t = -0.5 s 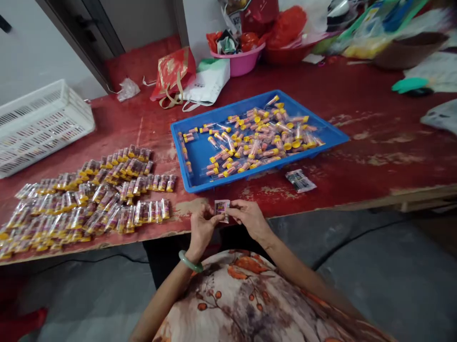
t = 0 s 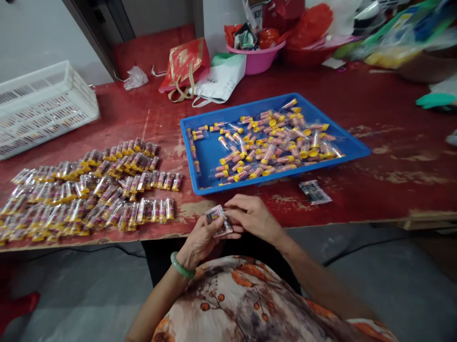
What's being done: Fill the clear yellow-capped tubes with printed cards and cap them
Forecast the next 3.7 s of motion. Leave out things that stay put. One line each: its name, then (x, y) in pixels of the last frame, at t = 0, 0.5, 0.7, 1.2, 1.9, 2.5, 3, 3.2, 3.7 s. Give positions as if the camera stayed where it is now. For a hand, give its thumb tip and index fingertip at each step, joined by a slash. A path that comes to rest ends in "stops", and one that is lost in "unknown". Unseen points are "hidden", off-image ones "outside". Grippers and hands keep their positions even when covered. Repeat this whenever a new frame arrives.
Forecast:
stack of printed label sleeves: (218, 220) (222, 219) (226, 219) (229, 220) (231, 221) (234, 219) (210, 224) (206, 224) (188, 228)
small bundle of printed label sleeves: hidden hidden hidden (325, 190) (346, 194) stops
left hand: (227, 217)/(232, 215) (228, 218)/(234, 213) (238, 222)/(240, 218) (229, 212)/(245, 212) (231, 214)/(248, 212) (227, 215)/(235, 201) (218, 222)/(226, 225) (211, 218)/(215, 218) (199, 226)/(196, 219)
right hand: (228, 209)/(224, 212) (232, 197)/(230, 197) (230, 212)/(229, 215) (323, 185)/(335, 190) (351, 182)/(359, 191) (239, 218)/(234, 223) (244, 178)/(235, 179) (247, 169)/(239, 170) (214, 207)/(214, 198)

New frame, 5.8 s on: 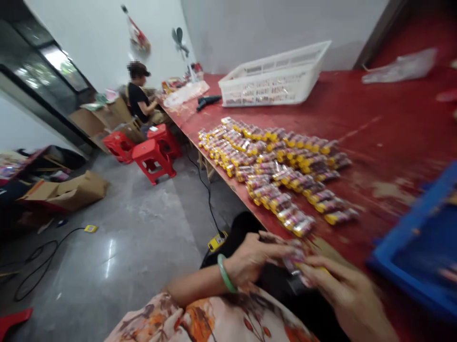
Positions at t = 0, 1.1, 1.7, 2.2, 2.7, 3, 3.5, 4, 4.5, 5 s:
stack of printed label sleeves: (286, 252) (262, 232) (262, 236) (262, 237) (264, 238) (262, 235) (275, 244) stops
clear yellow-capped tube: (307, 270) (305, 271) (302, 264) (297, 265) (294, 261) (283, 252) (291, 254) (293, 254) (296, 257) (291, 256)
left hand: (297, 248)/(292, 246) (275, 228)/(269, 226) (272, 225)/(270, 226) (273, 226)/(271, 228) (278, 230)/(277, 231) (279, 233)/(278, 232) (302, 264)/(296, 257) (297, 259)/(297, 258) (300, 264)/(299, 262) (300, 266)/(296, 261)
right hand: (301, 265)/(301, 267) (314, 264)/(312, 269) (304, 267)/(308, 260) (298, 269)/(307, 264) (294, 269)/(294, 261) (291, 277)/(292, 258) (291, 264)/(305, 248) (293, 268)/(303, 253) (304, 279)/(302, 260) (304, 279)/(295, 260)

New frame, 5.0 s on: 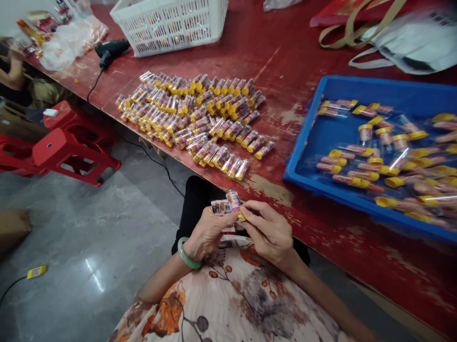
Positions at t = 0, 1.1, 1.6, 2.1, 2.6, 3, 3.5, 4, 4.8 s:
stack of printed label sleeves: (221, 207) (221, 205) (207, 187) (223, 184) (238, 183) (241, 184) (233, 197) (227, 199) (226, 194)
clear yellow-capped tube: (236, 206) (237, 207) (240, 167) stops
clear yellow-capped tube: hidden hidden hidden hidden (346, 167) (301, 210) (249, 228) (248, 213) (273, 215)
left hand: (241, 214)/(240, 209) (241, 217)/(240, 211) (212, 176)/(217, 181) (234, 184)/(234, 183) (249, 182)/(246, 180) (252, 183)/(249, 180) (249, 198)/(248, 195) (234, 200)/(238, 194) (236, 189)/(232, 186)
right hand: (246, 222)/(237, 212) (245, 205)/(242, 191) (224, 144)/(228, 147) (362, 169)/(361, 173) (356, 172)/(363, 170) (315, 209)/(310, 198) (251, 209)/(248, 210) (249, 201)/(251, 203) (283, 222)/(284, 213)

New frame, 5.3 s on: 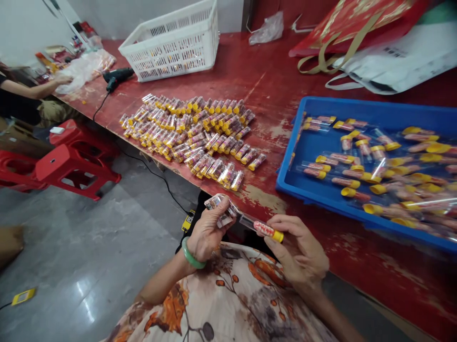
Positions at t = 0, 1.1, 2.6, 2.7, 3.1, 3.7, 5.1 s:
stack of printed label sleeves: (221, 209) (227, 209) (229, 209) (228, 207) (225, 197) (215, 196) (232, 199)
clear yellow-capped tube: (261, 228) (244, 211) (245, 208) (245, 207) (240, 203) (229, 199) hidden
left hand: (229, 198)/(226, 199) (246, 213)/(244, 208) (250, 213)/(248, 209) (249, 212)/(250, 211) (242, 206)/(247, 206) (229, 201)/(235, 201) (245, 200)/(243, 194)
right hand: (268, 237)/(271, 228) (257, 229)/(256, 221) (260, 226)/(256, 221) (263, 216)/(261, 205) (241, 190)/(240, 185) (228, 188)/(230, 184) (334, 152)/(335, 143)

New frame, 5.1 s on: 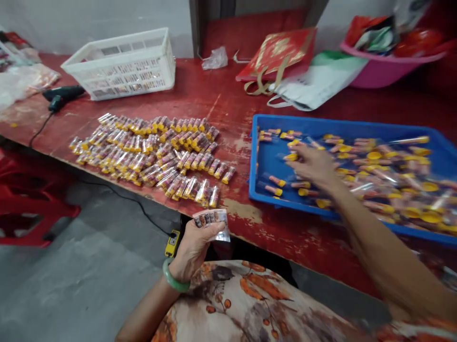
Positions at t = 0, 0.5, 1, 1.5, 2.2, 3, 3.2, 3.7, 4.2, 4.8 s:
stack of printed label sleeves: (213, 223) (219, 226) (210, 224) (209, 224) (204, 227) (209, 231) (209, 233) (212, 233) (219, 239) (223, 245)
clear yellow-capped tube: (296, 157) (241, 246) (250, 240) (254, 242) (253, 252) (244, 248) (239, 248) (231, 237) (238, 239) (240, 243)
left hand: (225, 223)/(222, 216) (231, 224)/(227, 219) (221, 224)/(215, 216) (222, 223)/(215, 215) (220, 223)/(213, 217) (219, 221)/(218, 219) (221, 222)/(220, 222) (230, 236)/(226, 227) (244, 250)/(238, 236) (248, 257)/(244, 242)
right hand: (286, 162)/(285, 155) (230, 233)/(233, 238) (253, 234)/(250, 230) (260, 248)/(259, 239) (258, 259)/(263, 253) (244, 256)/(251, 252) (242, 257)/(248, 256) (235, 259)/(237, 247) (253, 255)/(251, 254) (254, 258)/(251, 264)

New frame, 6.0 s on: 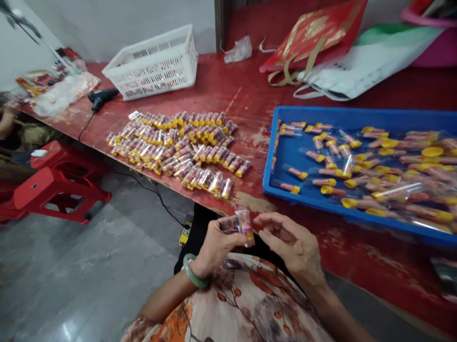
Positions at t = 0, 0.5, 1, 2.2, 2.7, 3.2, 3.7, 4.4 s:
stack of printed label sleeves: (228, 224) (206, 201) (201, 206) (227, 203) (226, 204) (218, 205) (217, 208) (218, 210)
clear yellow-capped tube: (245, 226) (214, 156) (228, 140) (232, 141) stops
clear yellow-capped tube: hidden hidden hidden (306, 190) (257, 198) (248, 226) (240, 221) (242, 226)
left hand: (254, 237)/(250, 231) (212, 191)/(222, 195) (205, 196)/(214, 199) (240, 202)/(235, 198) (239, 206)/(235, 200) (228, 201)/(227, 197) stops
right hand: (259, 230)/(257, 220) (229, 155)/(235, 147) (232, 131)/(235, 135) (295, 192)/(304, 188) (246, 202)/(255, 199) (248, 229)/(245, 220) (246, 231)/(244, 224) (247, 233)/(247, 226)

